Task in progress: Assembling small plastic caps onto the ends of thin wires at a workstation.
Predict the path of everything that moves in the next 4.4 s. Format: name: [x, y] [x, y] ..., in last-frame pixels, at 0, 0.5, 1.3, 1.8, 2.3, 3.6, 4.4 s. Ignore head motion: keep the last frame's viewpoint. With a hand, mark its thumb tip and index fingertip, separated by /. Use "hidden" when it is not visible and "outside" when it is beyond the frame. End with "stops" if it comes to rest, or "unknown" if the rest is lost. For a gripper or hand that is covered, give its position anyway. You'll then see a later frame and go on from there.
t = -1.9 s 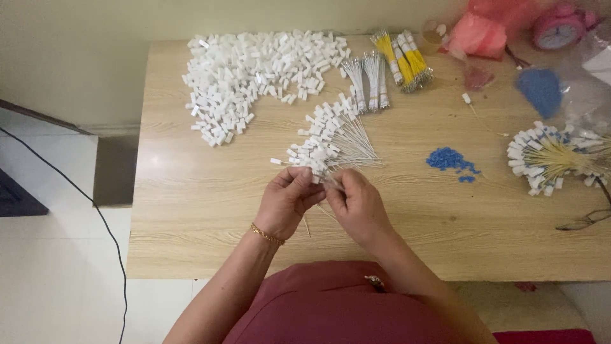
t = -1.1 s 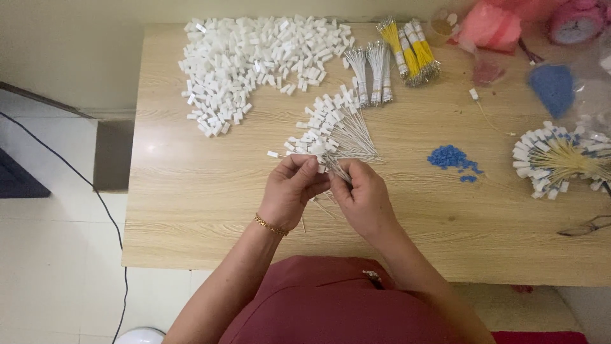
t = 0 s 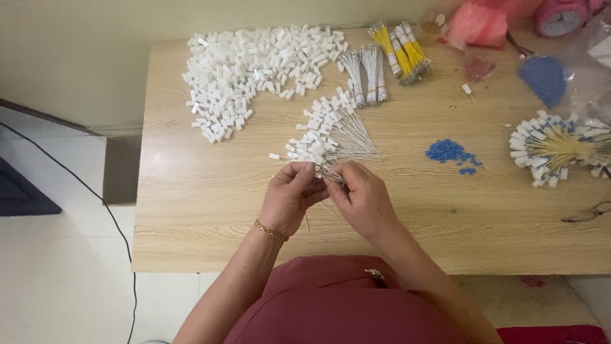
bunch of thin white wires: [335, 176] [358, 159] [366, 141] [349, 151] [336, 181] [338, 191] [333, 190]
small white plastic cap: [318, 173] [301, 162] hidden hidden hidden hidden hidden
small white plastic cap: hidden hidden hidden [262, 121] [313, 175] [311, 184] [315, 185]
left hand: [311, 165]/[311, 171] [303, 157]/[298, 158] [290, 98]/[289, 93] [266, 124]/[262, 119] [309, 175]/[313, 169] [305, 177]/[312, 184] [311, 174]/[316, 184]
right hand: [330, 179]/[332, 180] [351, 152]/[344, 158] [360, 140]/[357, 148] [338, 151]/[337, 156] [324, 183]/[325, 189] [324, 195]/[338, 207] [322, 191]/[329, 196]

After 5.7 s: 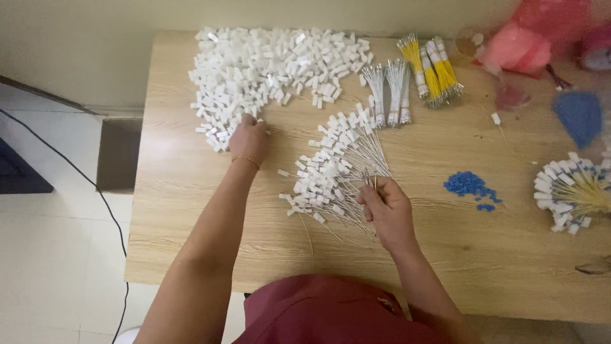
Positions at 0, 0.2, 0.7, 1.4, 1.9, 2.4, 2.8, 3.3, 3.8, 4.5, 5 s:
bunch of thin white wires: [372, 186] [372, 185] [365, 210] [371, 239] [362, 237] [353, 230] [353, 216] [395, 183] [385, 177] [370, 207] [357, 245]
small white plastic cap: hidden [274, 131] [346, 205] [342, 226] [335, 228] [334, 220] [338, 204] hidden hidden hidden hidden
small white plastic cap: hidden hidden hidden hidden hidden hidden hidden hidden hidden [297, 161] [326, 223]
left hand: [264, 125]/[258, 129] [275, 133]/[274, 130] [344, 208]/[346, 198] [337, 229]/[340, 223] [330, 221]/[335, 218] [329, 216]/[333, 212] [333, 200]/[335, 196] [303, 131]/[297, 123] [286, 104]/[284, 105] [296, 167]/[294, 150] [317, 224]/[320, 210]
right hand: [363, 186]/[362, 189] [365, 183]/[366, 191] [353, 214]/[357, 215] [356, 239]/[357, 246] [349, 237]/[356, 247] [346, 230]/[348, 237] [350, 216]/[344, 217] [386, 184]/[383, 186] [369, 179]/[368, 178] [357, 206]/[355, 212] [342, 244]/[345, 246]

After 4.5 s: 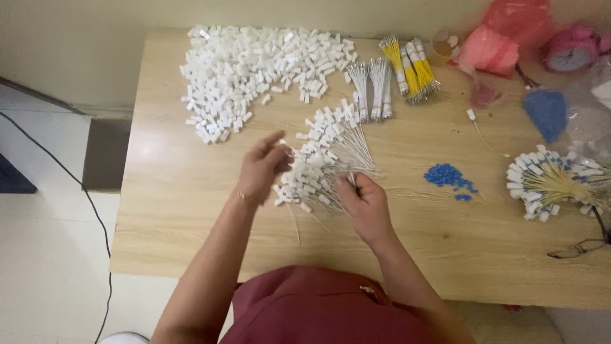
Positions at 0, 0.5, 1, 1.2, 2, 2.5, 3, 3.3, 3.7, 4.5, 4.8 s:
bunch of thin white wires: [351, 182] [339, 213] [345, 216] [340, 213] [332, 189] [330, 178] [372, 160] [367, 160] [361, 161] [336, 208] [340, 209]
small white plastic cap: [284, 143] [310, 195] [311, 202] [312, 201] [314, 185] [311, 171] hidden hidden hidden hidden hidden
small white plastic cap: hidden hidden hidden hidden hidden hidden hidden hidden [287, 102] [313, 190] [316, 194]
left hand: [282, 148]/[281, 134] [301, 196]/[305, 184] [306, 205]/[306, 191] [311, 204]/[310, 191] [312, 188]/[313, 177] [309, 173]/[309, 165] [283, 130]/[282, 122] [266, 99]/[265, 98] [288, 103]/[288, 92] [308, 190]/[305, 178] [308, 193]/[305, 182]
right hand: [339, 182]/[337, 188] [324, 211]/[327, 215] [330, 216]/[336, 220] [328, 215]/[332, 218] [322, 188]/[325, 195] [322, 178]/[327, 185] [362, 156]/[361, 146] [355, 157]/[351, 159] [345, 162]/[344, 163] [326, 206]/[331, 209] [331, 208]/[335, 206]

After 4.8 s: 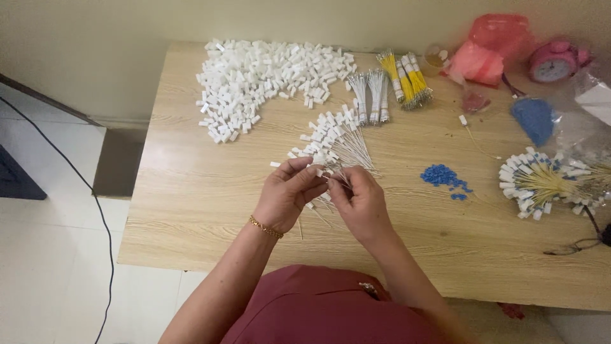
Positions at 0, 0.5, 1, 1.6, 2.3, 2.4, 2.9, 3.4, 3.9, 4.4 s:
bunch of thin white wires: [342, 181] [332, 180] [326, 177] [337, 154] [335, 171] [335, 176] [339, 184] [340, 183] [333, 182] [328, 177]
small white plastic cap: hidden hidden hidden hidden [322, 166] [322, 169] [320, 176] [313, 176] stops
left hand: [313, 169]/[310, 162] [317, 170]/[313, 163] [286, 144]/[281, 137] [256, 119]/[254, 120] [318, 171]/[320, 164] [318, 172]/[320, 168] [316, 179]/[318, 172] [311, 178]/[314, 168] [312, 178]/[315, 170] [308, 173]/[317, 168]
right hand: [334, 180]/[337, 179] [332, 182]/[331, 181] [321, 178]/[325, 182] [332, 152]/[329, 155] [326, 167]/[326, 171] [324, 174]/[326, 180] [324, 184]/[326, 185] [326, 183]/[329, 183] [324, 183]/[327, 182] [320, 181]/[323, 180]

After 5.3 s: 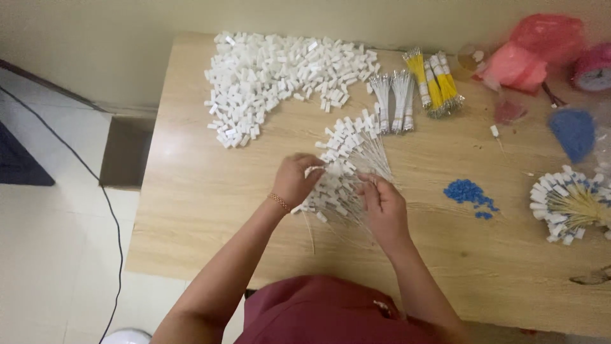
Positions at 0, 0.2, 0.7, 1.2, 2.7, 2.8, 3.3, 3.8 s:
bunch of thin white wires: [369, 183] [379, 180] [385, 170] [377, 186] [364, 237] [363, 236] [354, 220] [350, 198]
small white plastic cap: hidden hidden hidden [327, 164] [332, 213] [331, 213] [329, 203] [329, 186]
left hand: [325, 169]/[326, 164] [303, 127]/[305, 118] [298, 101]/[296, 100] [328, 167]/[327, 158] [326, 218]/[330, 204] [325, 218]/[330, 203] [324, 207]/[328, 194] [322, 189]/[328, 181]
right hand: [368, 183]/[361, 180] [372, 180]/[367, 185] [373, 169]/[372, 169] [362, 181]/[360, 183] [353, 235]/[352, 232] [353, 235]/[353, 232] [345, 216]/[344, 218] [349, 193]/[350, 201]

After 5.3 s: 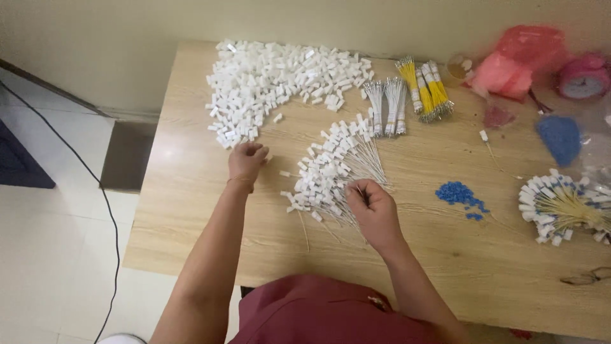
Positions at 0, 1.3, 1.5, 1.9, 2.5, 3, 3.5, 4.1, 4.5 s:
bunch of thin white wires: [363, 195] [352, 218] [349, 215] [341, 206] [338, 194] [341, 201] [340, 222] [344, 221] [345, 215]
small white plastic cap: [262, 150] [327, 198] [329, 198] [326, 194] hidden hidden hidden hidden hidden
small white plastic cap: [268, 157] [268, 157] [268, 157] [268, 157] [268, 159] [304, 168] [319, 196] [319, 197] [324, 196]
left hand: [269, 147]/[262, 144] [320, 193]/[319, 188] [321, 194]/[319, 188] [321, 191]/[318, 185] [270, 165]/[272, 160] [303, 173]/[305, 161] [310, 192]/[313, 183] [312, 189]/[314, 183] [318, 191]/[316, 183]
right hand: [349, 193]/[347, 193] [342, 213]/[343, 212] [342, 212]/[342, 214] [334, 203]/[334, 205] [335, 194]/[334, 189] [335, 204]/[330, 189] [332, 219]/[330, 217] [335, 215]/[336, 217] [338, 208]/[338, 209]

